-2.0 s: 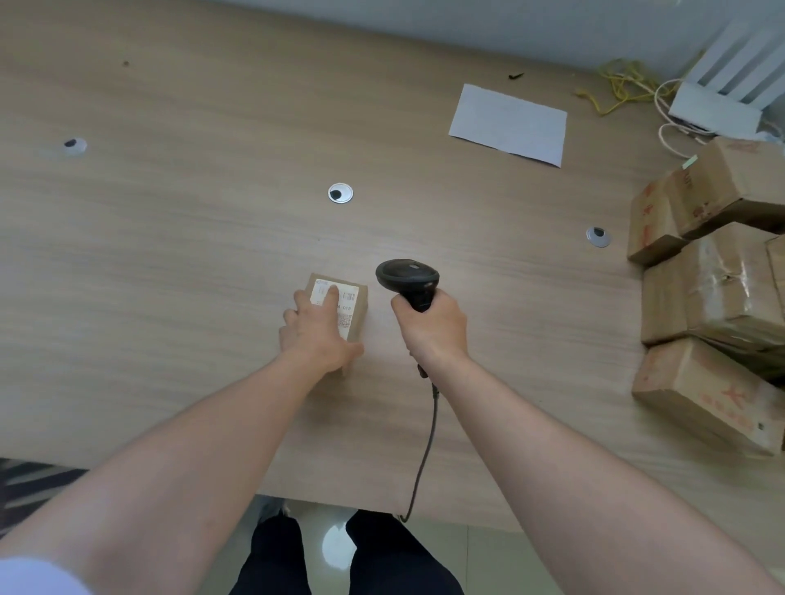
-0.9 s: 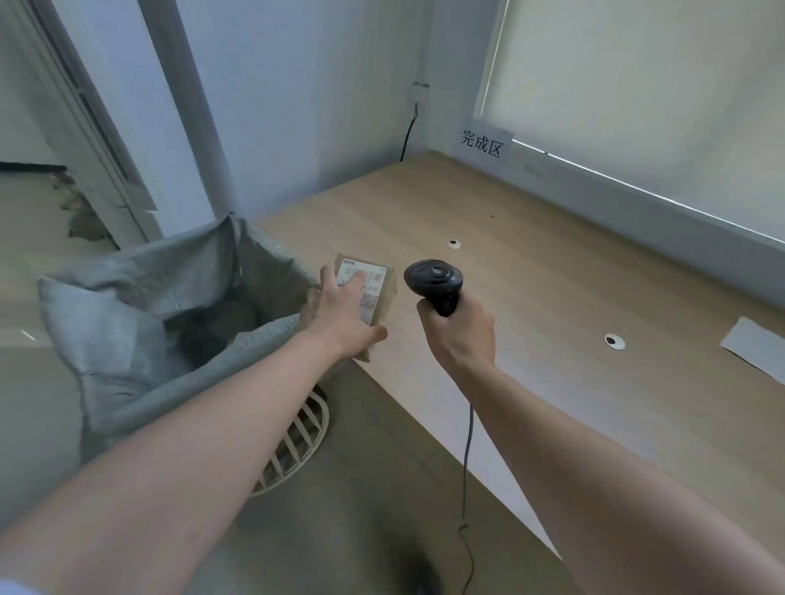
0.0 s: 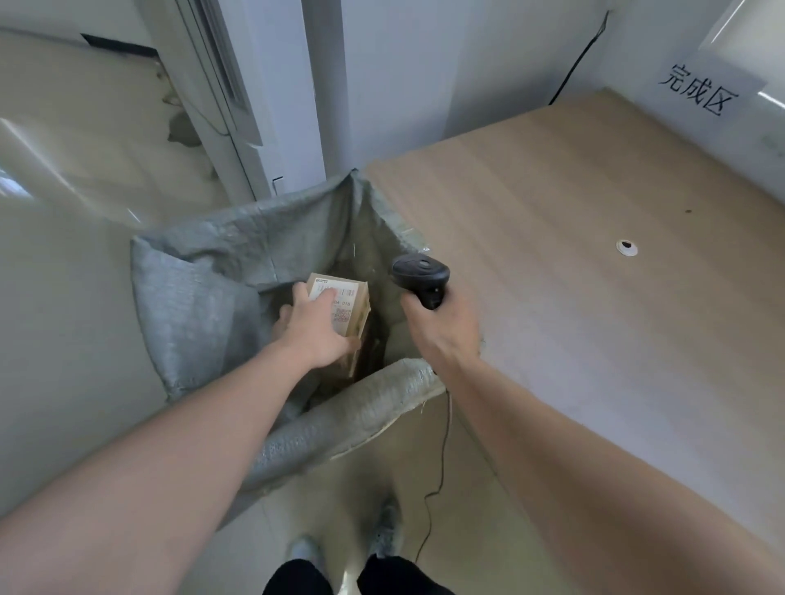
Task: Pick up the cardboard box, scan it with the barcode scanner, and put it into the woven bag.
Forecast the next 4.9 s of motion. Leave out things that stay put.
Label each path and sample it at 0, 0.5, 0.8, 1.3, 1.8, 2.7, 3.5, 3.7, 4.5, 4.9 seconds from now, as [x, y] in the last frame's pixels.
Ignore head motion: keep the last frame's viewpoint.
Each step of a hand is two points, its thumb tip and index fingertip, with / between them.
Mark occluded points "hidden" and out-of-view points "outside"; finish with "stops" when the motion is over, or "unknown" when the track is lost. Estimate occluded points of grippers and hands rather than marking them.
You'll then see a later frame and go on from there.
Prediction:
black barcode scanner: [422, 276] [409, 273] [414, 271] [425, 274] [451, 317] hidden hidden hidden hidden hidden
small cardboard box with white label: [337, 317] [358, 330] [358, 340] [351, 347] [351, 347] hidden hidden hidden hidden hidden
left hand: [363, 340]/[335, 294] [374, 342]/[355, 312] [373, 334]/[360, 311] [368, 316]/[364, 299] [384, 313]/[382, 293] outside unknown
right hand: [410, 291]/[419, 303] [399, 286]/[405, 295] [404, 284]/[408, 297] [412, 287]/[419, 302] [434, 330]/[434, 350] unknown

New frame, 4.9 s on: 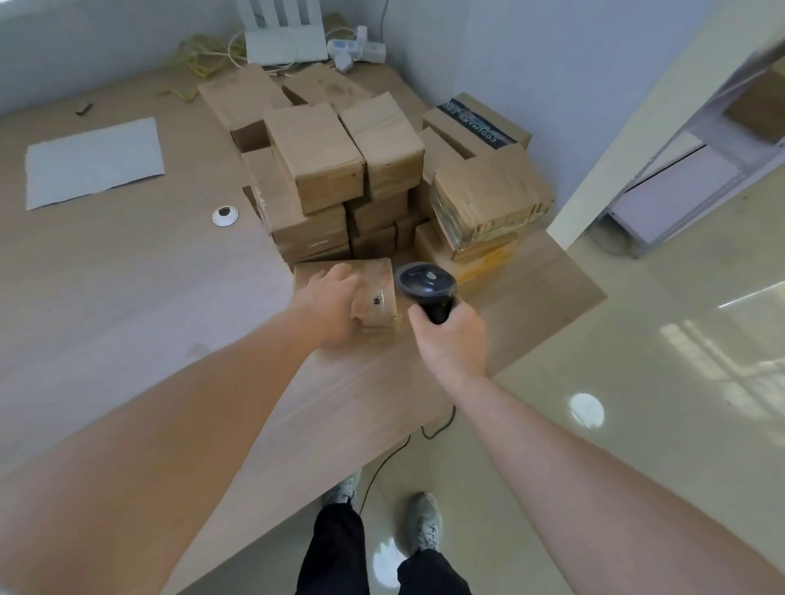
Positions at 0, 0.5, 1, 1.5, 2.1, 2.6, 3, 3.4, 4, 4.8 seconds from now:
black barcode scanner: [428, 287] [422, 282] [425, 277] [349, 300] [81, 411] outside outside outside outside outside
cardboard box with red print and shipping label: [350, 294] [358, 303] [355, 324] [286, 355] [99, 445] outside [2, 496] [18, 456] outside outside
left hand: [357, 325]/[361, 279] [354, 331]/[373, 270] [362, 361]/[357, 288] [308, 392]/[261, 325] [78, 503]/[5, 454] outside outside outside outside outside
right hand: [414, 306]/[422, 314] [409, 298]/[417, 307] [413, 295]/[423, 302] [337, 321]/[352, 315] [80, 443]/[108, 434] outside outside outside/[16, 428] outside outside

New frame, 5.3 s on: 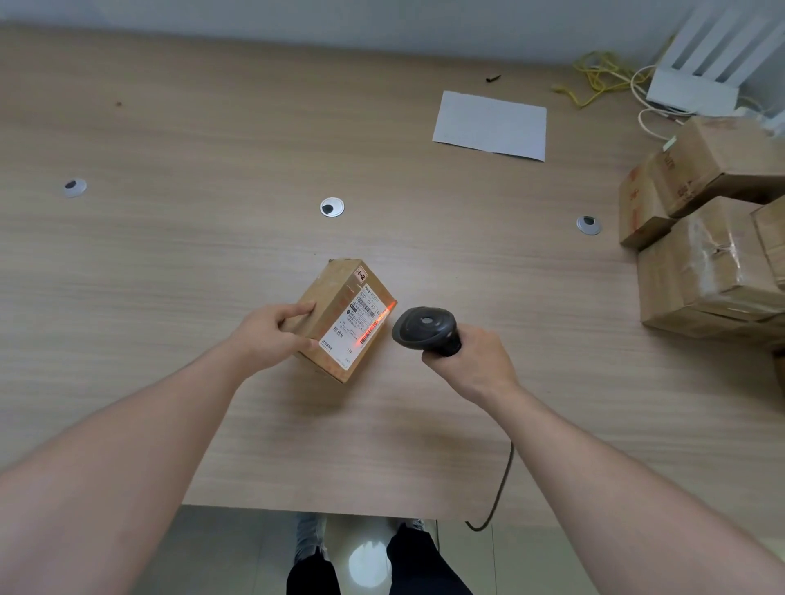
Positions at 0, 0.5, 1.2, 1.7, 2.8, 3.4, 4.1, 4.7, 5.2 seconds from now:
black barcode scanner: [428, 331] [433, 336] [440, 337] [440, 300] [470, 287] [491, 285] [465, 304] [462, 305] [454, 292]
cardboard box with red print and shipping label: [343, 319] [344, 317] [344, 316] [346, 294] [347, 278] [356, 275] [378, 307] [379, 305] [366, 308]
left hand: [315, 347]/[314, 306] [317, 346]/[315, 304] [321, 347]/[318, 302] [340, 344]/[309, 275] [351, 324]/[314, 258] [358, 321]/[324, 253] [352, 335]/[350, 286] [392, 330]/[353, 279] [393, 331]/[349, 277]
right hand: [432, 353]/[447, 359] [439, 359]/[457, 367] [442, 362]/[451, 363] [424, 321]/[431, 335] [453, 308]/[459, 320] [472, 308]/[475, 321] [464, 327]/[480, 340] [463, 327]/[473, 335] [457, 314]/[468, 322]

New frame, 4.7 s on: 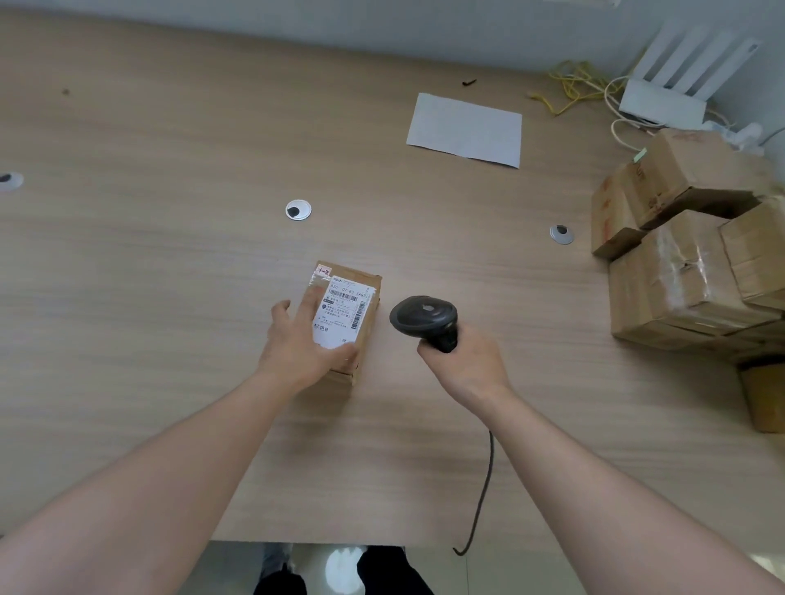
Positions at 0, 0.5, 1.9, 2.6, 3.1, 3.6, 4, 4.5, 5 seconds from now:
black barcode scanner: [427, 320] [418, 307] outside outside outside outside outside hidden hidden
cardboard box with red print and shipping label: [340, 319] [324, 323] outside outside outside outside outside stops
left hand: [354, 345]/[314, 289] [354, 347]/[308, 288] outside outside outside outside outside unknown
right hand: [427, 343]/[438, 352] [421, 331]/[431, 340] outside outside outside outside outside unknown

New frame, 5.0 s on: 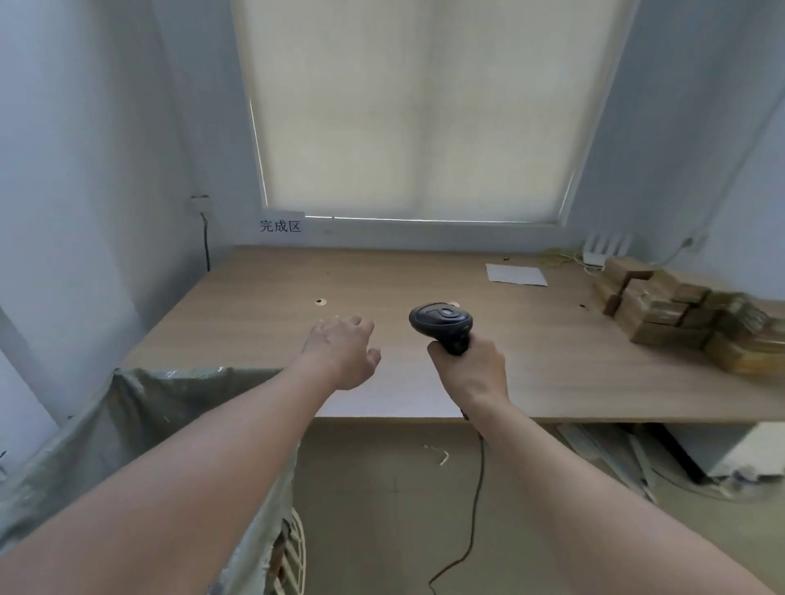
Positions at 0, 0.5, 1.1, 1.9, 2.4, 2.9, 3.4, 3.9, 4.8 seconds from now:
black barcode scanner: [443, 325] [700, 353] outside outside outside [760, 268] [751, 271] [752, 264] [707, 271]
small taped cardboard box with handwritten label: [678, 286] [678, 286] [678, 286] [678, 286] [678, 286] [679, 284] [672, 290] [672, 283] [624, 303]
left hand: [378, 346]/[366, 329] [592, 353]/[571, 337] [749, 339]/[728, 330] [743, 289]/[733, 287] [738, 285]/[726, 283] [719, 282]/[701, 278] [716, 288]/[696, 277] [714, 281]/[697, 270] [676, 300]/[653, 287]
right hand: [441, 348]/[446, 365] [686, 374]/[693, 393] outside outside [784, 277]/outside [753, 273]/[754, 278] [744, 274]/[746, 279] [744, 266]/[746, 274] [702, 279]/[710, 283]

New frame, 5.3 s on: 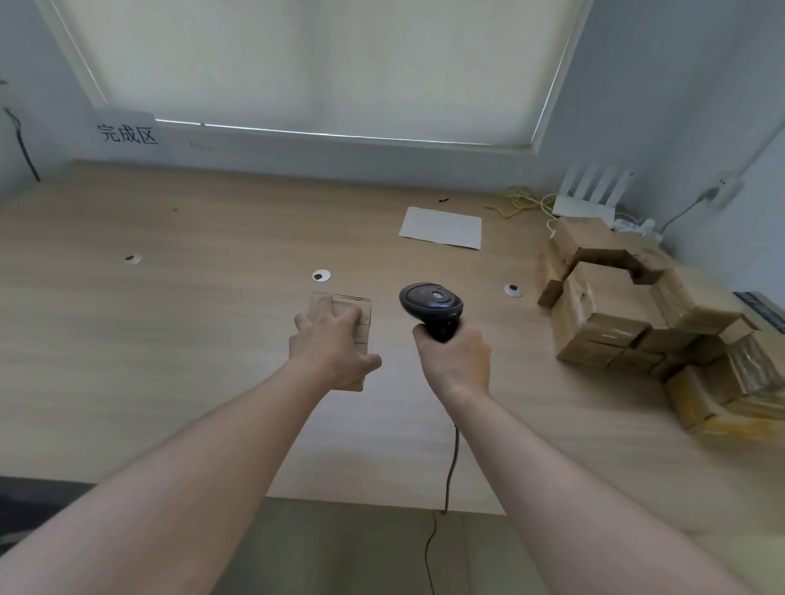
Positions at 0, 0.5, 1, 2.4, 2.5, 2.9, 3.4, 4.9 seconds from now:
black barcode scanner: [433, 307] [356, 318] [371, 324] [339, 317] [340, 318] [339, 320] [336, 332] [341, 329]
small taped cardboard box with handwritten label: [341, 337] [286, 350] [309, 355] [283, 345] [283, 347] [293, 346] [295, 344] [301, 341]
left hand: [375, 359]/[358, 325] [306, 367]/[297, 336] [332, 368]/[323, 336] [282, 354]/[277, 325] [274, 363]/[275, 326] [271, 351]/[275, 327] [280, 356]/[281, 323] [291, 336]/[286, 317]
right hand: [422, 327]/[430, 341] [350, 336]/[354, 348] [365, 340]/[369, 347] [333, 333]/[336, 340] [333, 333]/[337, 340] [337, 337]/[342, 342] [337, 347]/[344, 351] [344, 346]/[353, 347]

